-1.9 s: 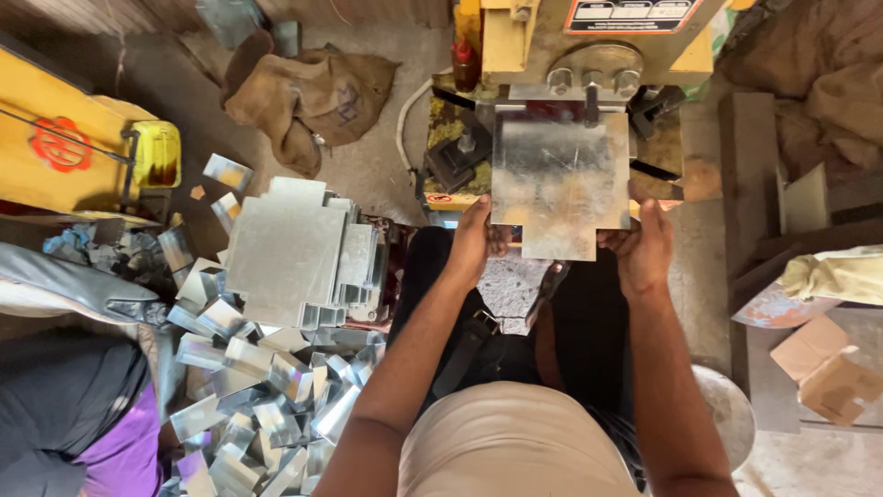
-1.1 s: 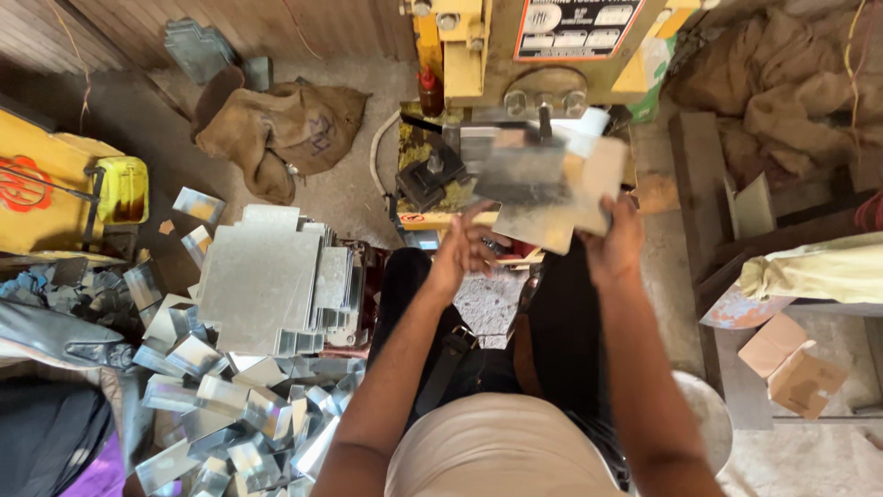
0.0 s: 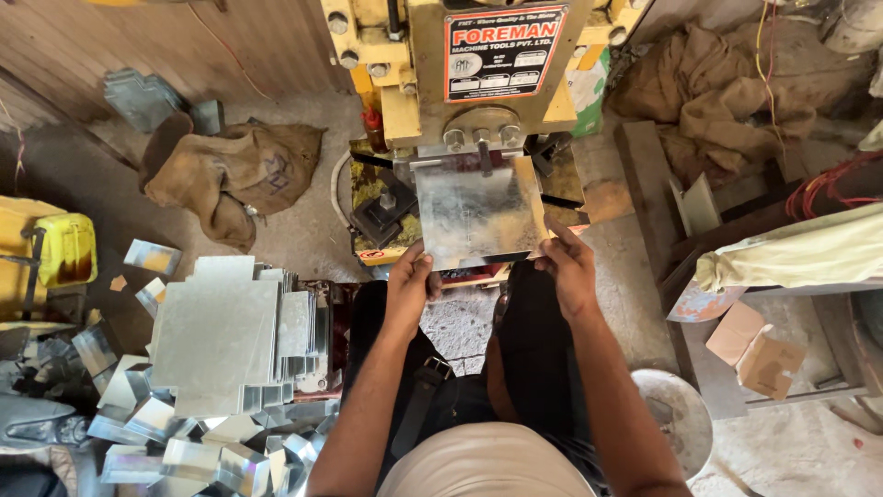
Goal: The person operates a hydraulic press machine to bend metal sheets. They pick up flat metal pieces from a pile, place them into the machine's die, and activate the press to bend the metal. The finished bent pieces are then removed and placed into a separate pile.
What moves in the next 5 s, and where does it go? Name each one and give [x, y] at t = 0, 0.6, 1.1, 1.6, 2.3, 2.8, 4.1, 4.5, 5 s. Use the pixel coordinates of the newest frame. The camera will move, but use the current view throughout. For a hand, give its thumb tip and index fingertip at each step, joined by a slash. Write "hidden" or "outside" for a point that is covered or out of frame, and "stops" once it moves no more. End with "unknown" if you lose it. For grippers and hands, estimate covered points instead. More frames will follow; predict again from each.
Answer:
notched silver metal sheet: [480, 211] [480, 201] [471, 206] [475, 207] [509, 238] [485, 193] [482, 170] [477, 221] [354, 334]
left hand: [429, 256]/[436, 240] [414, 232]/[462, 263] [437, 247]/[435, 238] [446, 270]/[454, 261] [480, 252]/[487, 270] [452, 246]/[425, 213] [454, 199]/[415, 168] [439, 276]/[430, 258] [328, 366]/[333, 369]
right hand: [546, 240]/[546, 217] [550, 191]/[524, 191] [490, 256]/[476, 254] [489, 245]/[483, 252] [571, 228]/[527, 225] [525, 228]/[536, 179] [503, 196]/[532, 163] [540, 220]/[546, 211] [398, 314]/[382, 290]

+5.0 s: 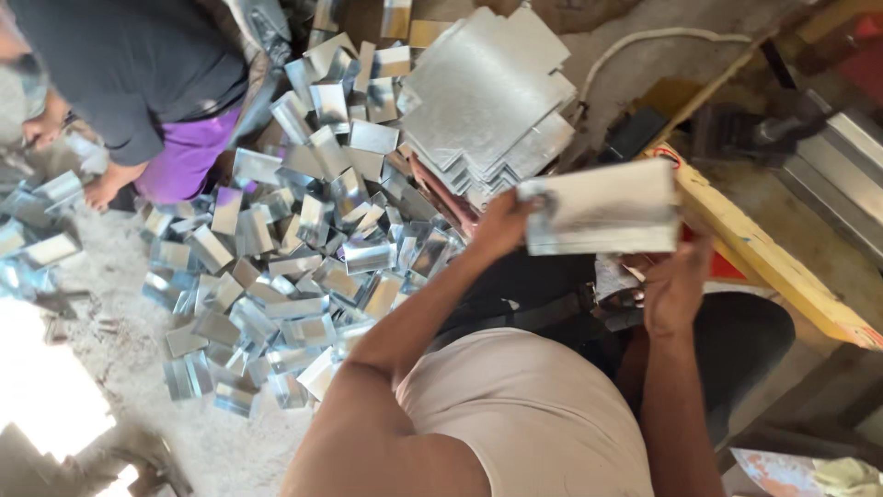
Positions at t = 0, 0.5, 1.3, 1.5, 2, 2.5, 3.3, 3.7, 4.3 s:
notched silver metal sheet: [476, 86] [476, 86] [472, 67] [491, 67] [580, 101] [684, 239] [764, 258] [799, 252] [806, 249]
left hand: [540, 201]/[532, 204] [401, 174]/[396, 161] [489, 38]/outside [492, 36]/outside [595, 64]/[560, 70] [682, 178]/[678, 178] [731, 243]/[726, 231] [751, 226]/[753, 219] [773, 176]/[782, 197]
right hand: [689, 250]/[685, 212] [603, 212]/[590, 204] [658, 259]/[652, 249] [668, 266]/[661, 255] [712, 264]/[702, 253] [802, 348]/[760, 314] [811, 347]/[857, 340] [867, 355]/[880, 328] outside

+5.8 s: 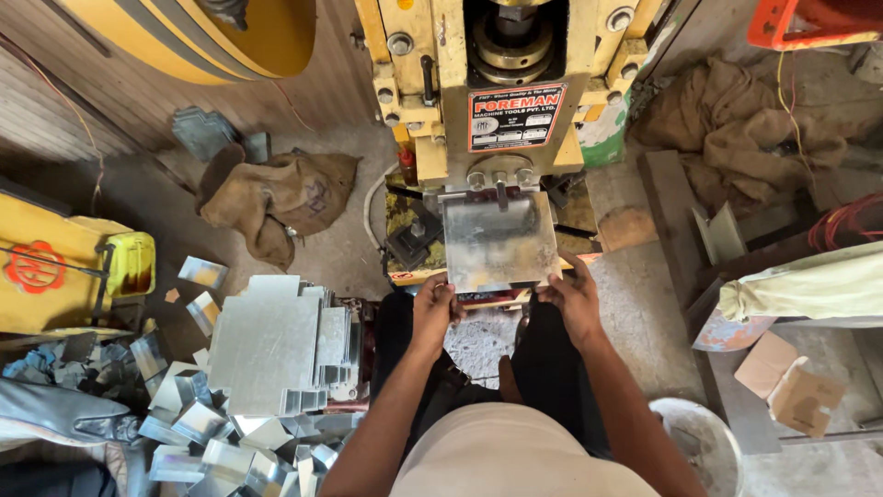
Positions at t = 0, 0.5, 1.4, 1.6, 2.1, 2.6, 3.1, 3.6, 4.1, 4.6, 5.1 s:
notched silver metal sheet: [499, 239] [499, 241] [498, 225] [502, 230] [504, 208] [513, 241] [507, 221] [494, 223] [499, 223] [500, 254] [379, 353]
left hand: [451, 286]/[455, 279] [432, 280]/[450, 280] [465, 266]/[468, 253] [467, 266]/[469, 250] [492, 284]/[495, 284] [495, 263]/[503, 287] [466, 269]/[456, 246] [458, 256]/[444, 233] [456, 256]/[435, 237] [448, 301]/[435, 278] [344, 382]/[339, 379]
right hand: [552, 276]/[558, 252] [578, 253]/[552, 246] [518, 266]/[509, 265] [520, 266]/[509, 273] [530, 264]/[514, 266] [574, 241]/[534, 244] [531, 250]/[561, 229] [526, 250]/[553, 224] [528, 248]/[549, 228] [550, 268]/[543, 253] [431, 342]/[420, 324]

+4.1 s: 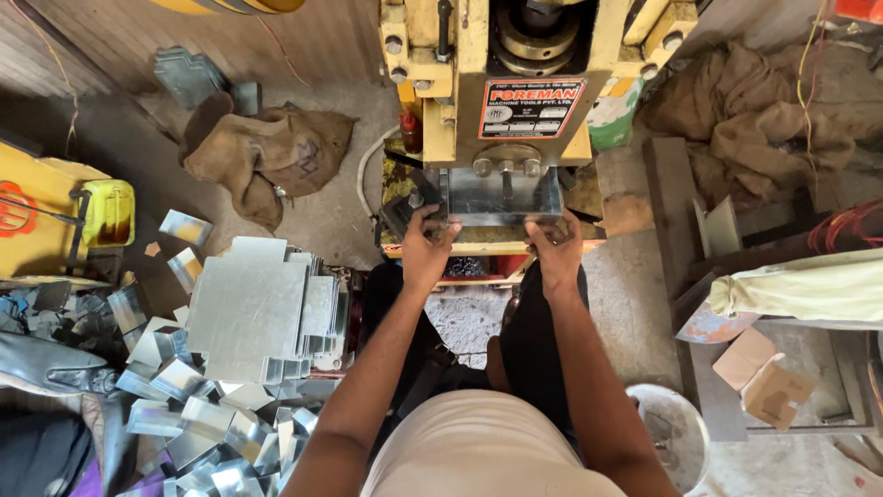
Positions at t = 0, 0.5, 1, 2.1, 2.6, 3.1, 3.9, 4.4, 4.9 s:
notched silver metal sheet: [504, 197] [502, 229] [370, 319] hidden hidden hidden hidden hidden hidden
notched silver metal sheet: [246, 308] [246, 308] [246, 308] [194, 291] [469, 262] [504, 226] [496, 224] [498, 214] [514, 224]
left hand: [458, 227]/[437, 206] [446, 272]/[434, 249] [332, 346]/[327, 344] [195, 262]/[167, 274] [411, 250]/[410, 255] [459, 278]/[457, 262] [426, 243]/[459, 252] [415, 241]/[441, 230] [481, 263]/[479, 252]
right hand: [531, 225]/[554, 207] [554, 246]/[548, 230] [427, 311]/[417, 293] [505, 301]/[495, 302] [504, 329]/[497, 289] [559, 254]/[561, 238] [577, 241]/[556, 230] [565, 208]/[549, 205] [553, 312]/[545, 305]

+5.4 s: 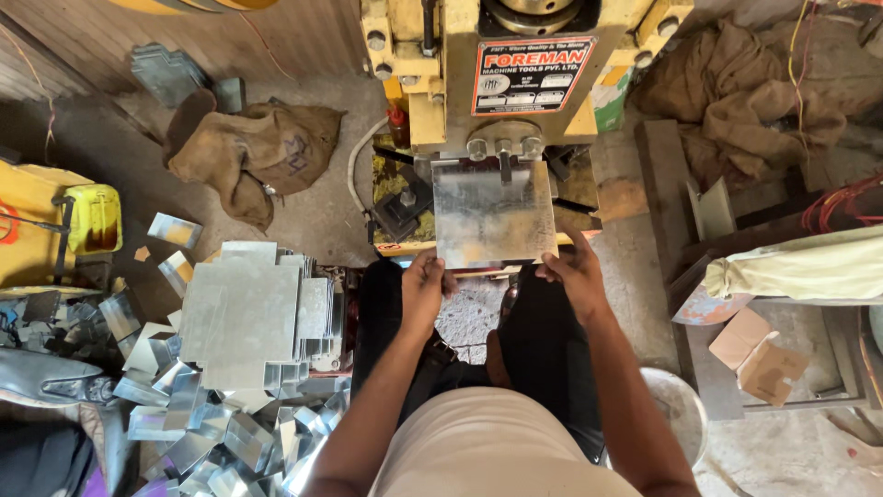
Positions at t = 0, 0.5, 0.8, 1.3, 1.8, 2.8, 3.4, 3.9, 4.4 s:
notched silver metal sheet: [494, 211] [497, 211] [496, 200] [516, 208] [495, 204] [502, 182] [506, 224] [493, 186] [492, 185]
left hand: [440, 259]/[450, 254] [411, 247]/[449, 259] [410, 249]/[448, 241] [461, 243]/[469, 231] [455, 248]/[460, 239] [504, 189]/[510, 220] [423, 219]/[466, 223] [450, 224]/[436, 199] [448, 221]/[435, 200]
right hand: [547, 256]/[558, 225] [595, 228]/[551, 217] [582, 192]/[536, 196] [541, 244]/[544, 228] [505, 249]/[491, 256] [555, 241]/[518, 249] [561, 218]/[561, 198] [525, 219]/[549, 181] [524, 220]/[544, 199]

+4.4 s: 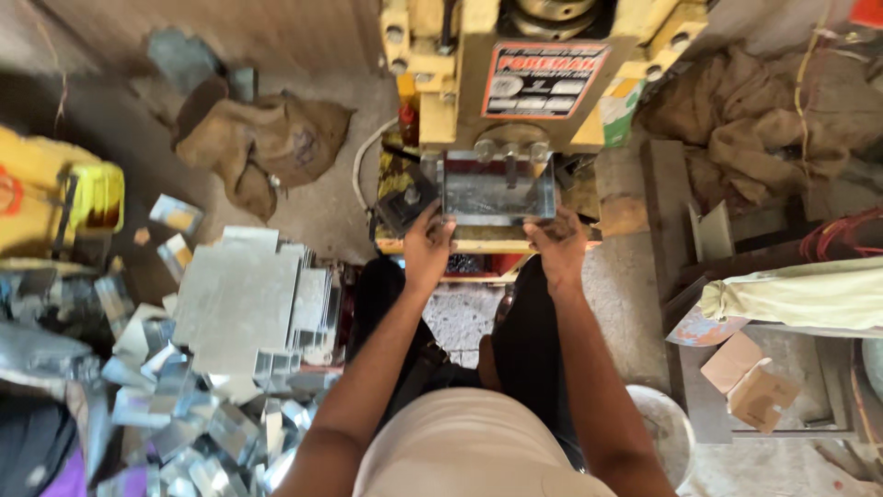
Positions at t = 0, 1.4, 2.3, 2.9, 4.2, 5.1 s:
notched silver metal sheet: [498, 191] [401, 278] hidden hidden hidden hidden
notched silver metal sheet: [241, 303] [241, 303] [222, 306] [445, 282] [505, 220] [508, 264]
left hand: [453, 223]/[441, 202] [454, 334]/[453, 326] [179, 296]/[145, 316] [393, 260]/[393, 277] [426, 249]/[451, 254] [477, 278]/[474, 259]
right hand: [528, 227]/[549, 208] [460, 276]/[456, 255] [480, 301]/[467, 299] [499, 351]/[488, 299] [601, 237]/[567, 232] [590, 284]/[589, 271]

